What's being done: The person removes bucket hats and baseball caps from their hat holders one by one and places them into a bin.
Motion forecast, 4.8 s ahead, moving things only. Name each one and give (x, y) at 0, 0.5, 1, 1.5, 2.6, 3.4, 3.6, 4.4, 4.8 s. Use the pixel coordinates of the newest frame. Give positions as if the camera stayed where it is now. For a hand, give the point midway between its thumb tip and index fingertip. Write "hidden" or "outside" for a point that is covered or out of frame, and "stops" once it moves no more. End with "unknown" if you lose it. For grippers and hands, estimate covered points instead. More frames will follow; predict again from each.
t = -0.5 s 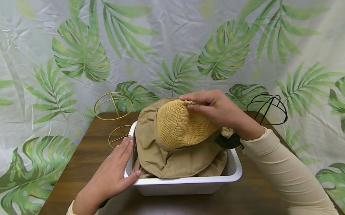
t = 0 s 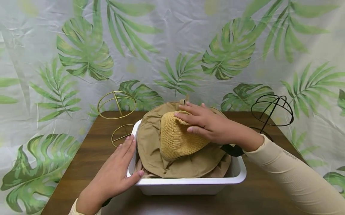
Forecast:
khaki bucket hat with yellow woven crown: (181, 141) (181, 140) (181, 139) (180, 139) (178, 148) (177, 144) (177, 144) (178, 145) (176, 148)
right hand: (182, 122) (179, 144) (172, 148) (170, 150) (167, 157) (172, 151) (176, 135) (183, 130) (183, 140)

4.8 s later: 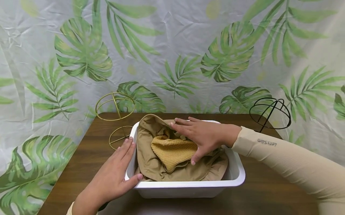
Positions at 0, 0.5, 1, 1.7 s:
khaki bucket hat with yellow woven crown: (176, 150) (175, 152) (173, 154) (172, 159)
right hand: (182, 142) (175, 151) (170, 153) (168, 162)

